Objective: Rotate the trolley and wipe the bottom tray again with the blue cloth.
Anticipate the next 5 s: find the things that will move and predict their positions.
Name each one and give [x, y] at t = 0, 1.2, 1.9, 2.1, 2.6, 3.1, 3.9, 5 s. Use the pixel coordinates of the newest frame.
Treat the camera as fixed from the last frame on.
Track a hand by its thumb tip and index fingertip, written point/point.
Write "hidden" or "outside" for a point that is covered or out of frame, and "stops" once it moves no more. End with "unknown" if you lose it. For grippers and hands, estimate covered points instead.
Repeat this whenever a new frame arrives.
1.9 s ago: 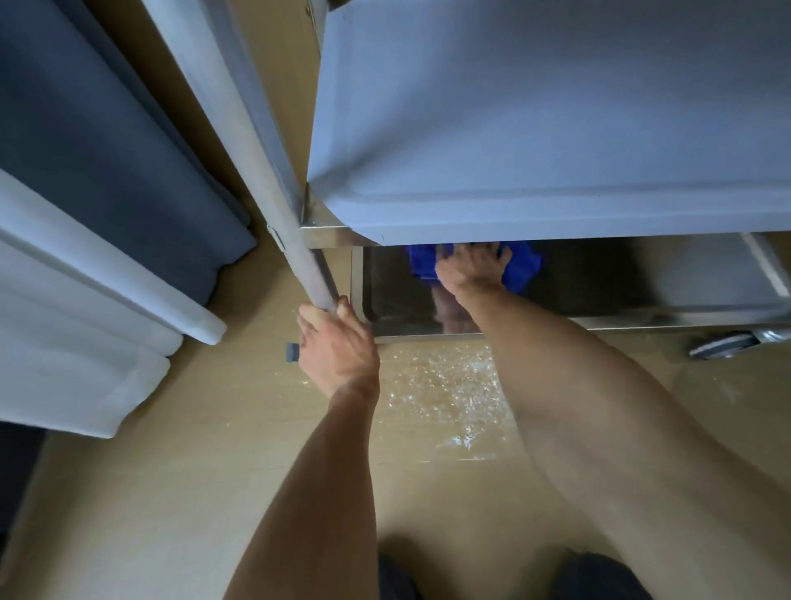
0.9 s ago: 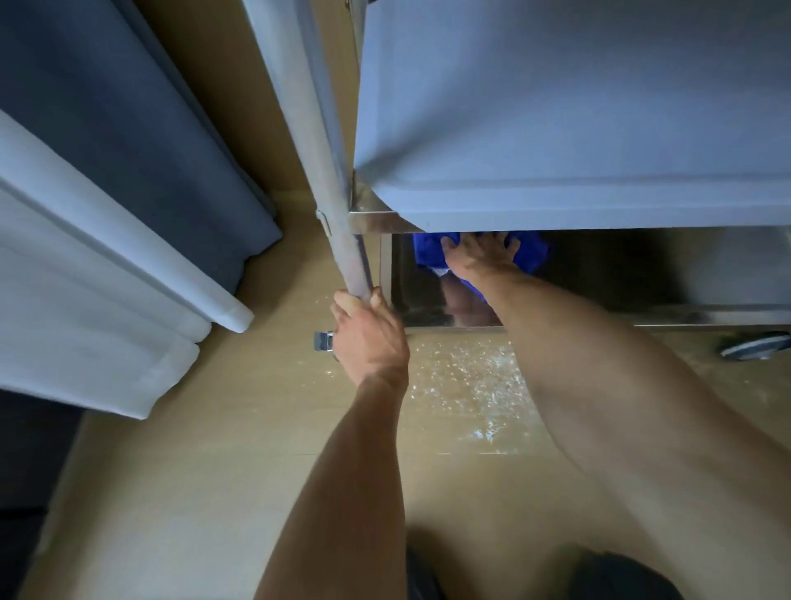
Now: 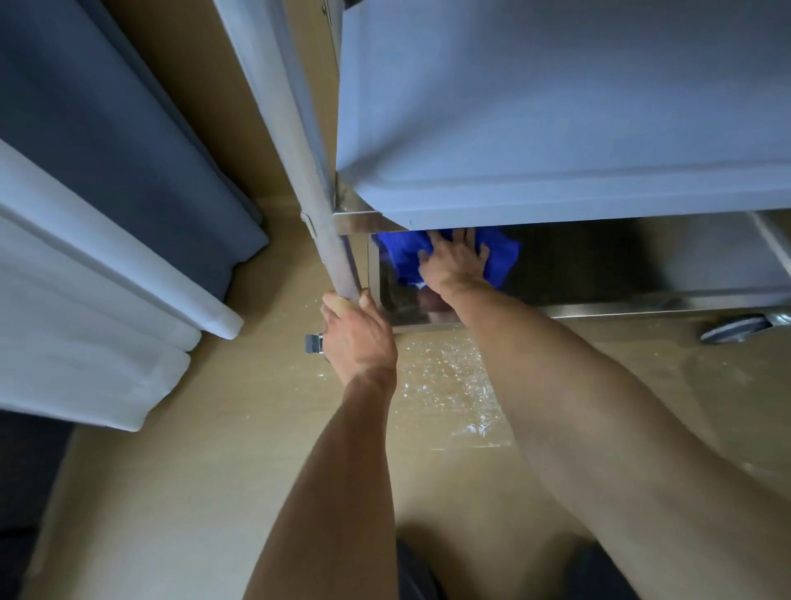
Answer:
blue cloth: [447, 251] [426, 293] [550, 296] [584, 294] [787, 291] [608, 298] [696, 276] [484, 297]
left hand: [360, 292]/[349, 305] [362, 288]/[350, 307] [425, 318]/[378, 320] [475, 317]/[458, 311] [542, 292]/[517, 296] [516, 316]/[496, 307] [574, 293]/[574, 265] [369, 292]/[356, 303]
right hand: [425, 253]/[433, 229] [405, 325]/[408, 284] [503, 326]/[523, 282] [568, 340]/[565, 285] [754, 299]/[771, 279] [581, 316]/[593, 282] [663, 290]/[681, 270] [458, 323]/[465, 286]

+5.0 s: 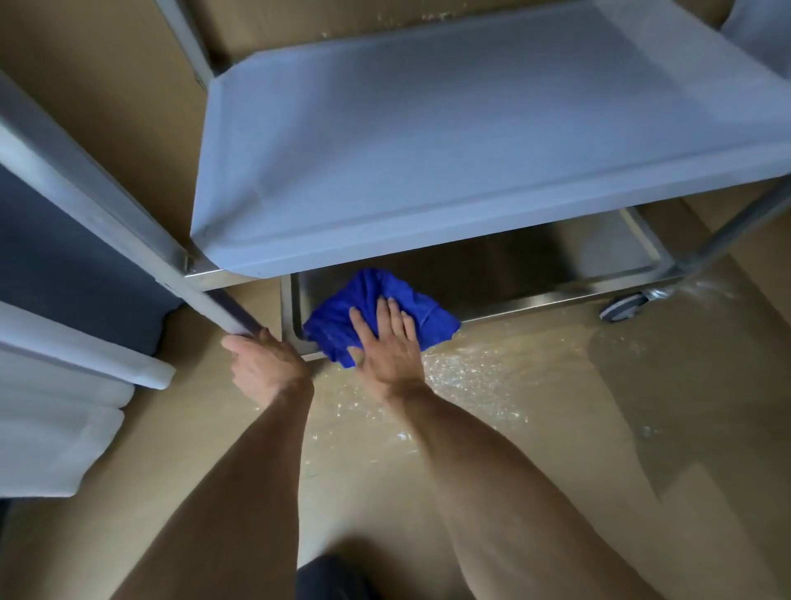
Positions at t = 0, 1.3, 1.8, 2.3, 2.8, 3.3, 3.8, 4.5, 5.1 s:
blue cloth: [378, 317] [459, 299] [545, 271] [509, 288] [631, 265] [363, 343] [437, 398] [671, 279] [544, 297]
left hand: [259, 331]/[249, 343] [268, 334]/[254, 340] [268, 333]/[253, 341] [267, 333]/[252, 341] [309, 345]/[285, 352] [252, 356]/[238, 346] [401, 363]/[399, 383] [498, 325]/[501, 316] [439, 309]/[436, 301]
right hand: [355, 345]/[362, 309] [436, 310]/[453, 286] [527, 257]/[552, 232] [468, 282]/[509, 256] [605, 247]/[649, 241] [343, 394]/[339, 344] [436, 354]/[431, 361] [639, 282]/[671, 244] [508, 310]/[526, 274]

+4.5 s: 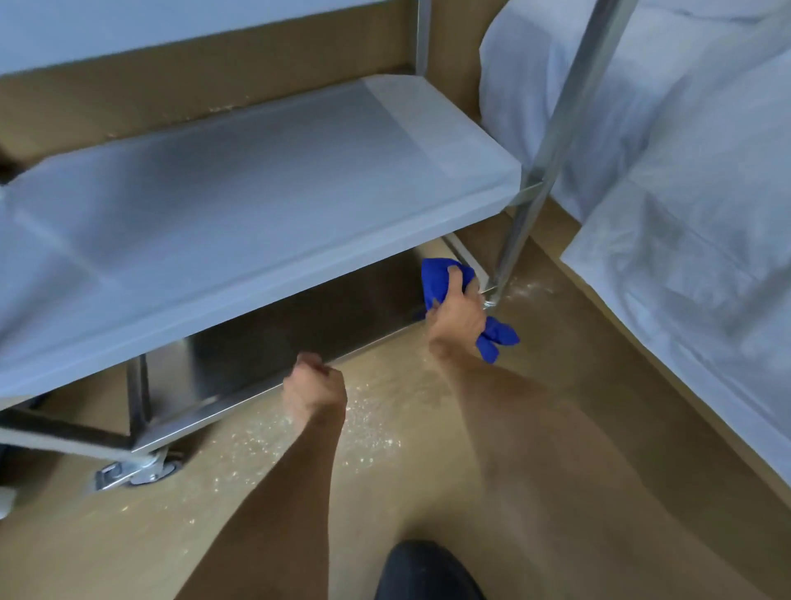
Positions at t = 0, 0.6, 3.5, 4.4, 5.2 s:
blue cloth: [461, 301] [375, 333] [255, 407] [330, 353] [199, 532]
left hand: [319, 373]/[325, 363] [265, 370]/[265, 361] [28, 446]/[10, 456] [29, 443]/[24, 457] [97, 497]/[84, 495]
right hand: [439, 308]/[455, 272] [345, 352]/[357, 315] [253, 430]/[264, 385] [301, 365]/[317, 332] [204, 515]/[197, 493]

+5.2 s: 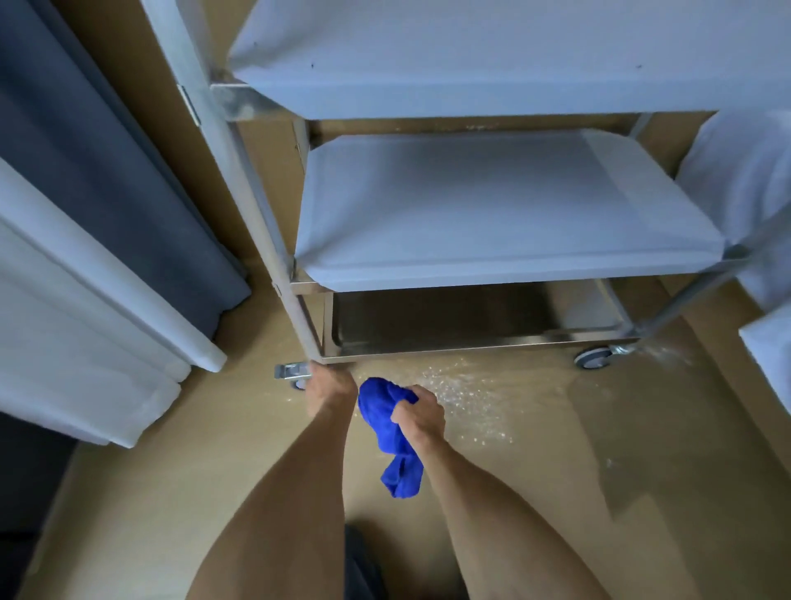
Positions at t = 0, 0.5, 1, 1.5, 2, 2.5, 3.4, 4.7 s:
blue cloth: [394, 429] [497, 383] [401, 312] [376, 330] [392, 468] [486, 500] [456, 424] [338, 339]
left hand: [337, 376]/[322, 372] [362, 381]/[342, 375] [298, 307]/[291, 311] [306, 313]/[293, 314] [321, 423]/[316, 417] [397, 460]/[378, 444] [440, 394]/[440, 403] [301, 326]/[299, 341]
right hand: [401, 419]/[396, 402] [500, 383]/[500, 360] [397, 300]/[403, 293] [330, 339]/[331, 329] [396, 458]/[392, 432] [509, 481]/[504, 472] [454, 436]/[465, 412] [334, 366]/[340, 333]

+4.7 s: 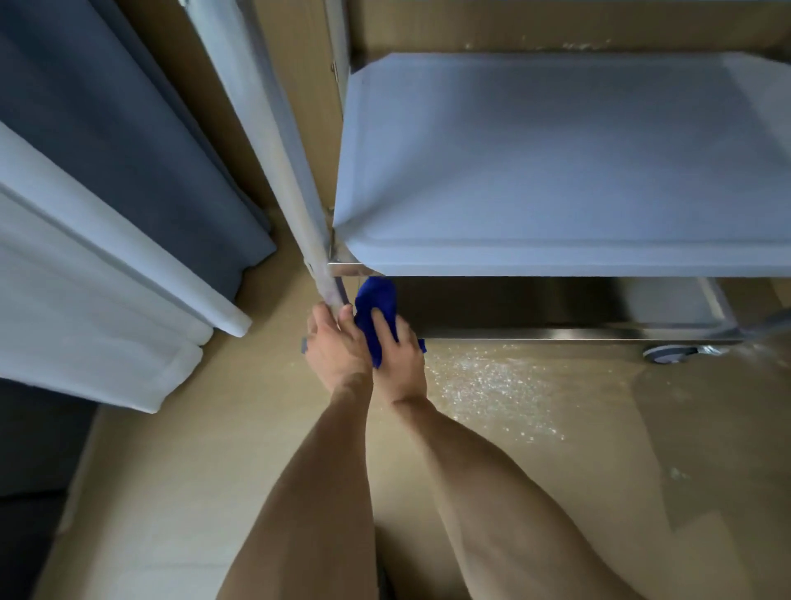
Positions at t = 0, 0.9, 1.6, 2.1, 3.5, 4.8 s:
blue cloth: [379, 318] [396, 305] [456, 363] [568, 327] hidden hidden
left hand: [339, 307]/[335, 324] [341, 308]/[335, 322] [378, 387]/[358, 375] [511, 340]/[502, 320] unknown
right hand: [373, 349]/[382, 311] [380, 284]/[389, 271] [453, 400]/[451, 355] [562, 363]/[582, 322] unknown

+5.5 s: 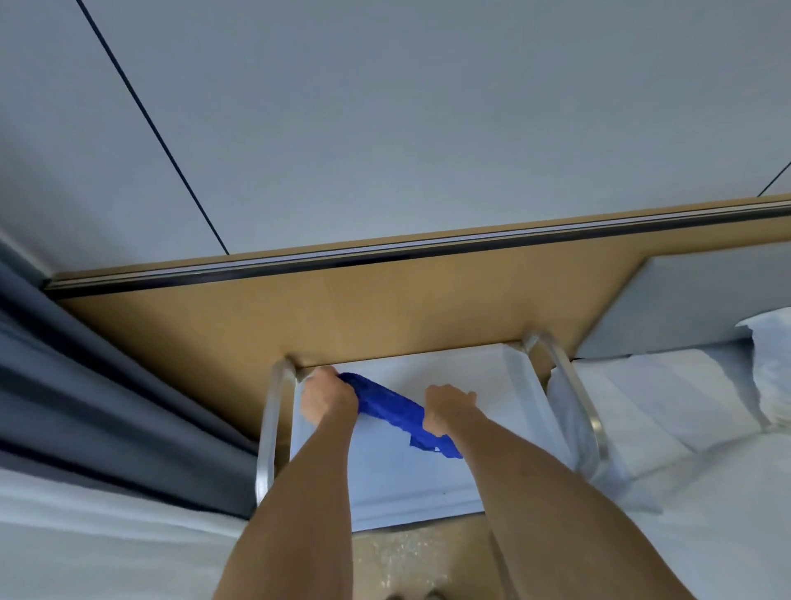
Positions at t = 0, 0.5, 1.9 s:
blue cloth: [398, 412] [403, 392] [393, 420]
left hand: [329, 389]/[335, 387] [355, 372]/[359, 368] [350, 434]/[334, 431]
right hand: [439, 416]/[433, 404] [439, 381]/[441, 365] [418, 420]/[418, 408]

